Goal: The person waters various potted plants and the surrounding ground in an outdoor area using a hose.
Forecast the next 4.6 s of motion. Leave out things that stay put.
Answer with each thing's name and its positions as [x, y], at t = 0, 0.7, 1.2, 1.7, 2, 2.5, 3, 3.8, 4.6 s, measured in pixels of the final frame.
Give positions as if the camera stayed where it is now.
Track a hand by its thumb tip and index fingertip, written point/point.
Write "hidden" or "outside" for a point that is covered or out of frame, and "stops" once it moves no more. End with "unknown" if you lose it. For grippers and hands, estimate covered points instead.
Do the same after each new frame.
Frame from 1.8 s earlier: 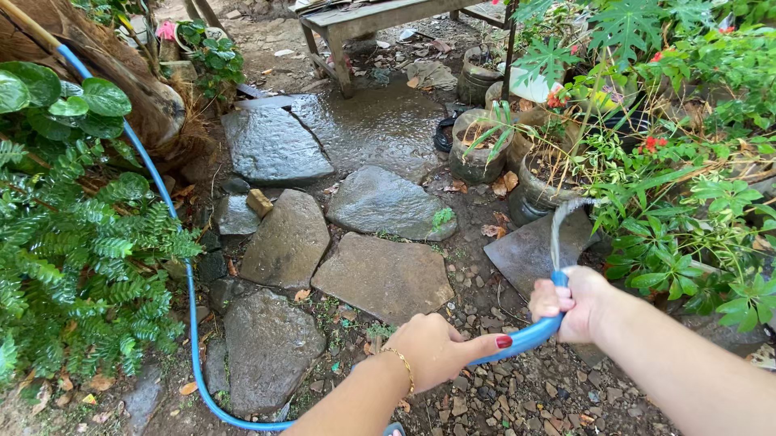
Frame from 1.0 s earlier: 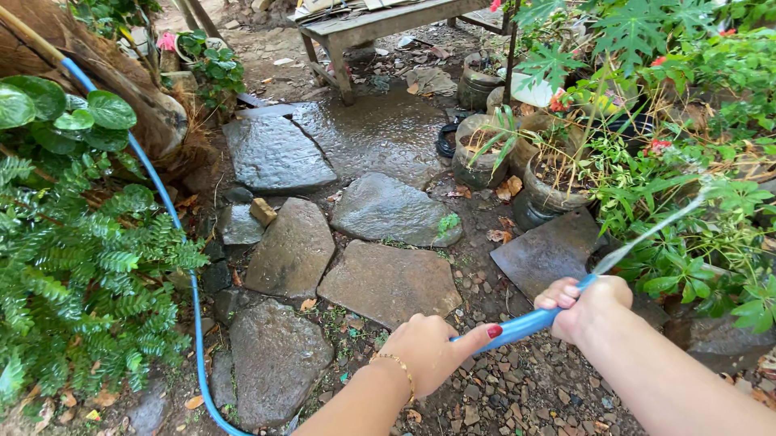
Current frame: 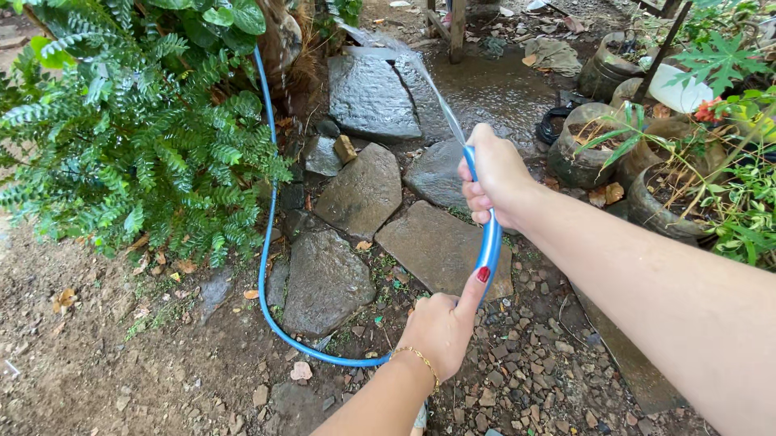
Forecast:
blue garden hose: [491, 245] [558, 316] [638, 319] [627, 315] [628, 310] [640, 311] [642, 308] [648, 331] [685, 294]
left hand: [482, 275]/[462, 334] [537, 310]/[478, 336] [619, 312]/[553, 332] [604, 310]/[553, 338] [605, 314]/[558, 344] [616, 311]/[568, 340] [615, 310]/[562, 333] [624, 333]/[561, 346] [655, 296]/[585, 325]
right hand: [471, 142]/[471, 172] [639, 280]/[625, 283] [762, 303]/[737, 305] [719, 266]/[707, 276] [715, 249]/[703, 263] [751, 251]/[729, 267] [753, 246]/[729, 260] [738, 277]/[729, 287] outside

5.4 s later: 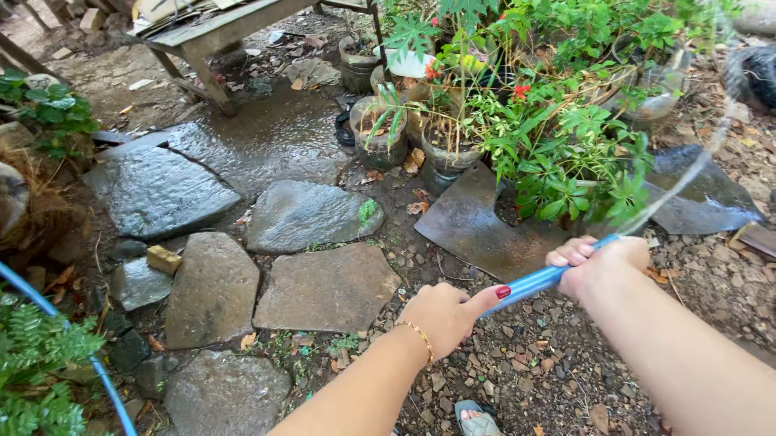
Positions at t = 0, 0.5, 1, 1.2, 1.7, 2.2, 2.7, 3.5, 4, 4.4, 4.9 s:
blue garden hose: [532, 283] [561, 284] [572, 314] [592, 358] outside outside outside outside outside outside [386, 359]
left hand: [500, 288]/[464, 332] [527, 279]/[482, 315] [530, 316]/[479, 343] [548, 363]/[489, 384] outside outside outside outside outside outside [322, 415]/outside
right hand: [616, 232]/[600, 240] [681, 269]/[659, 269] [725, 300]/[693, 302] [759, 341]/[727, 346] outside outside outside unknown

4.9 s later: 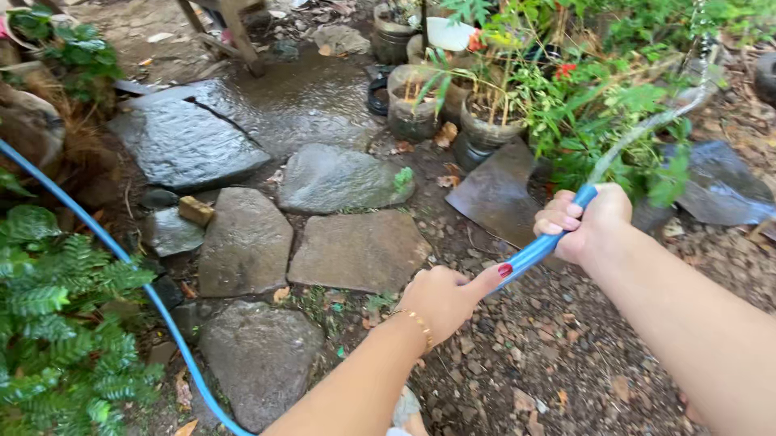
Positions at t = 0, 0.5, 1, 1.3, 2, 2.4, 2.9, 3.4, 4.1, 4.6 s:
blue garden hose: [533, 252] [418, 217] [417, 190] [452, 166] [482, 128] [486, 108] [496, 108] [488, 109] [477, 117] [485, 107]
left hand: [502, 276]/[465, 317] [393, 232]/[380, 288] [401, 187]/[392, 242] [443, 162]/[430, 216] [484, 124]/[473, 177] [486, 101]/[476, 152] [495, 101]/[477, 150] [486, 102]/[471, 153] [478, 110]/[464, 156] [486, 100]/[466, 149]
right hand: [582, 190]/[580, 204] [456, 163]/[451, 171] [454, 152]/[443, 156] [480, 130]/[476, 137] [481, 94]/[484, 96] [501, 67]/[498, 77] [510, 74]/[509, 79] [500, 74]/[501, 80] [489, 84]/[489, 90] [502, 68]/[499, 75]

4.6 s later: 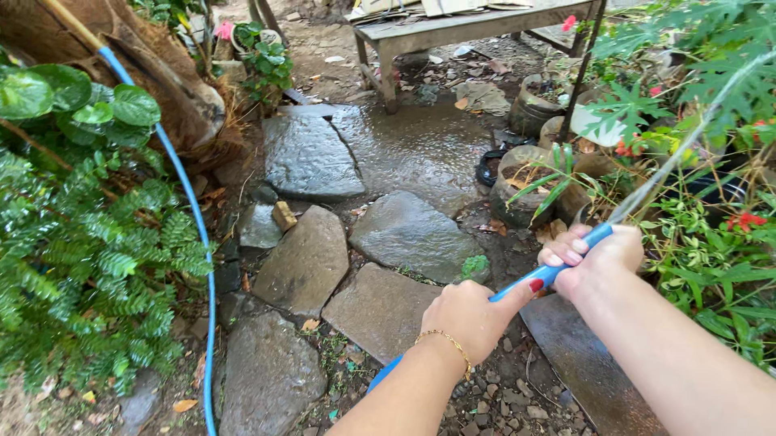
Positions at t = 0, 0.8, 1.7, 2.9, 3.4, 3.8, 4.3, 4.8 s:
blue garden hose: [546, 276] [550, 273] [545, 276] [374, 224] [384, 241] [372, 236] [368, 255] [367, 269]
left hand: [537, 287]/[492, 325] [539, 286]/[495, 322] [534, 292]/[497, 333] [372, 245]/[394, 294] [380, 251]/[415, 312] [377, 249]/[417, 306] [370, 263]/[421, 313] [370, 277]/[417, 325]
right hand: [600, 222]/[589, 234] [596, 216]/[591, 230] [589, 217]/[585, 231] [349, 156]/[353, 173] [338, 175]/[351, 198] [324, 176]/[338, 200] [301, 213]/[319, 234] [306, 231]/[322, 249]

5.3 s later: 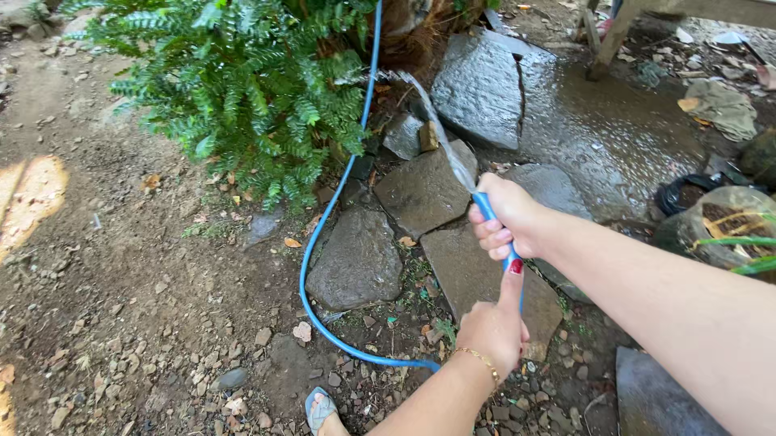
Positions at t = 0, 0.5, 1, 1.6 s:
blue garden hose: [510, 254] [564, 305] [597, 281] [596, 228]
left hand: [509, 264]/[519, 343] [553, 294]/[526, 348] [586, 293]/[561, 354] [584, 236]/[555, 282]
right hand: [471, 192]/[480, 213] [633, 253]/[613, 269] [591, 213]/[588, 224] [615, 164]/[610, 176]

